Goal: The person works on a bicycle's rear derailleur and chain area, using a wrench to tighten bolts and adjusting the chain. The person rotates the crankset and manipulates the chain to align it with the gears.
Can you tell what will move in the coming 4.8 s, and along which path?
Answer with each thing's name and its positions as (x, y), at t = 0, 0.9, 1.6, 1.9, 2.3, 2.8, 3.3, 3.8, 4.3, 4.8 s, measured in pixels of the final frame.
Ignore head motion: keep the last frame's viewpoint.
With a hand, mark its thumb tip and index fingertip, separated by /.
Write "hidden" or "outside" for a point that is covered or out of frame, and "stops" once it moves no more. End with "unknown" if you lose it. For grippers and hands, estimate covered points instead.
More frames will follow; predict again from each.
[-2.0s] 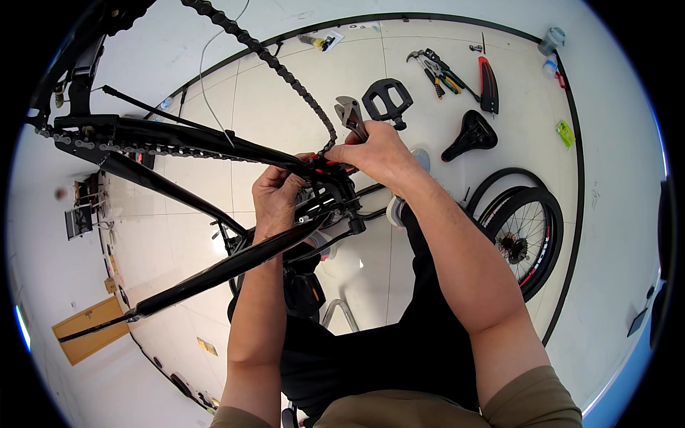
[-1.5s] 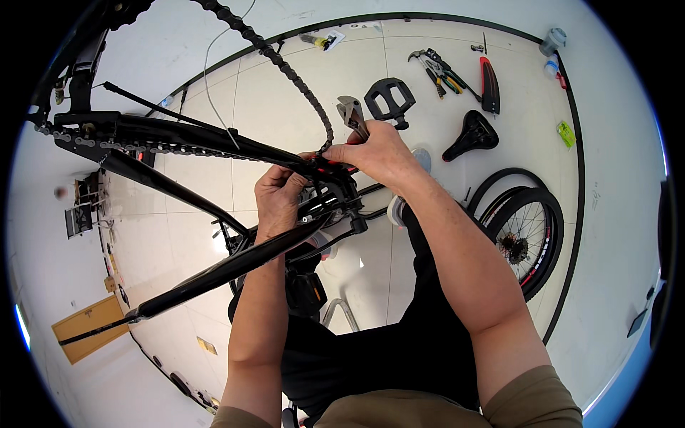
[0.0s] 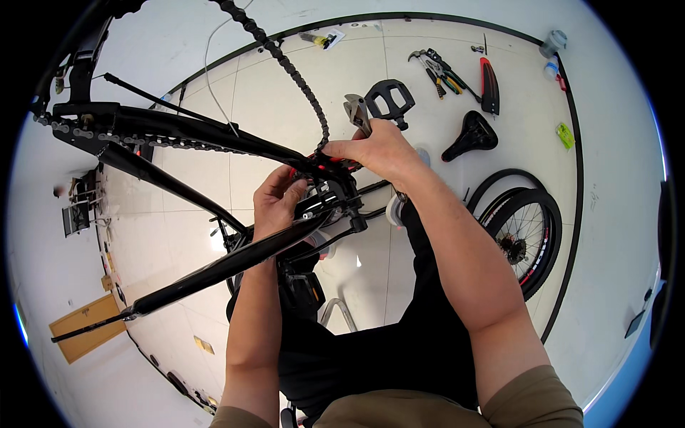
silver adjustable wrench: (361, 119) (383, 140) (384, 140) (384, 140) (382, 139) (381, 130) (343, 132) (341, 133) (341, 130) (357, 116)
bicycle chain: (294, 75) (308, 71) (304, 76) (303, 77) (299, 81) (311, 70) (289, 84) (288, 82) (291, 79) (312, 68)
left hand: (303, 179)/(303, 164) (294, 176)/(300, 168) (299, 169)/(306, 166) stops
right hand: (330, 152)/(356, 150) (351, 143)/(366, 146) (351, 135)/(363, 141) (347, 137)/(368, 145) (347, 140)/(371, 146) (354, 138)/(359, 137) (344, 152)/(346, 136) (344, 152)/(344, 137) (346, 149)/(343, 137) (354, 141)/(348, 133)

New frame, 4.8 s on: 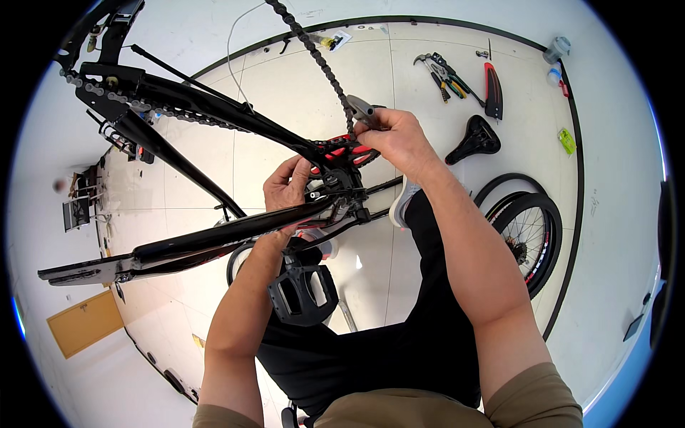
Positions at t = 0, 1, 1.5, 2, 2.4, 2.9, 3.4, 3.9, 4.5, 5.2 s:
silver adjustable wrench: (366, 113) (385, 128) (387, 126) (386, 126) (384, 124) (386, 126) (385, 126) (386, 123) (399, 132) (397, 133)
bicycle chain: (323, 65) (315, 72) (319, 72) (317, 75) (318, 79) (317, 80) (320, 81) (324, 77) (330, 76) (336, 81)
right hand: (363, 138)/(357, 130) (361, 138)/(367, 136) (362, 137)/(368, 132) (358, 135)/(368, 132) (358, 137)/(370, 140) (358, 135)/(370, 139) (357, 134)/(368, 133) (366, 130)/(370, 132) (378, 135)/(385, 135) (365, 132)/(379, 138)

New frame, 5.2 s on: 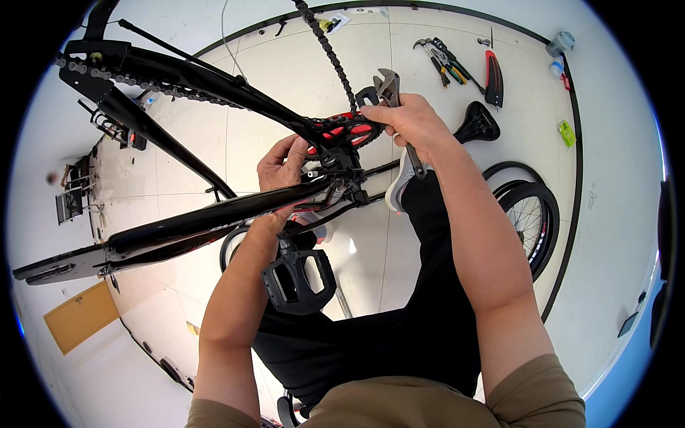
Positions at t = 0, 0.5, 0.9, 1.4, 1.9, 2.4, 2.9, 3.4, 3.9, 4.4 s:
silver adjustable wrench: (397, 113) (395, 114) (392, 114) (391, 113) (392, 115) (401, 110) (388, 199) (332, 197) (337, 172) (397, 182)
bicycle chain: (334, 59) (325, 61) (324, 62) (322, 64) (316, 52) (337, 36) (317, 18) stops
black bicycle frame: (269, 109) (270, 109) (269, 109) (268, 110) (268, 111) (272, 110) (283, 116) (268, 156) (246, 133) (148, 214)
red and black crankset with pedals: (342, 133) (343, 134) (343, 134) (341, 135) (339, 138) (349, 134) (353, 146) (331, 161) (285, 246) (285, 246)
left hand: (304, 140)/(308, 137) (305, 140)/(307, 137) (305, 141)/(307, 137) (305, 140)/(308, 137) (306, 144)/(307, 142) (310, 143)/(312, 138) (321, 147)/(326, 144) (313, 207)/(303, 188) (185, 306)/(154, 305) (171, 205)/(192, 228)
right hand: (364, 111)/(378, 119) (355, 113)/(376, 121) (352, 112)/(376, 122) (353, 114)/(379, 118) (357, 115)/(374, 123) (382, 98)/(388, 111) (309, 203)/(301, 167) (288, 193)/(296, 186) (278, 185)/(297, 158) (317, 168)/(325, 155)

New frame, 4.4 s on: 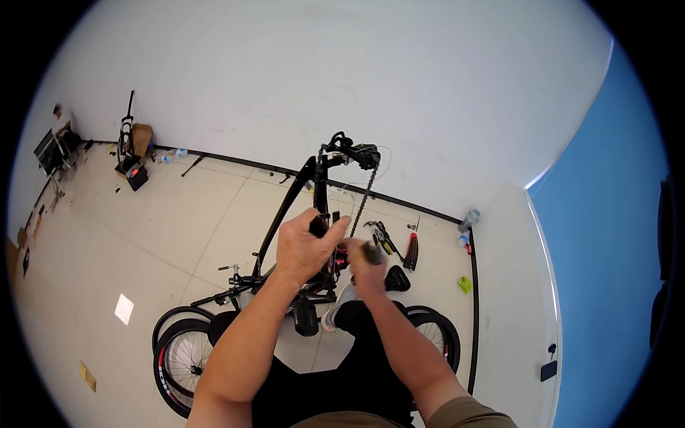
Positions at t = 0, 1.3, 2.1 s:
silver adjustable wrench: (370, 255) (386, 202) (400, 203)
bicycle chain: (364, 200) (371, 206) (388, 199)
black bicycle frame: (312, 219) (313, 236) (330, 238)
right hand: (350, 242)/(346, 244) (371, 197)/(377, 208) (387, 196)/(387, 202)

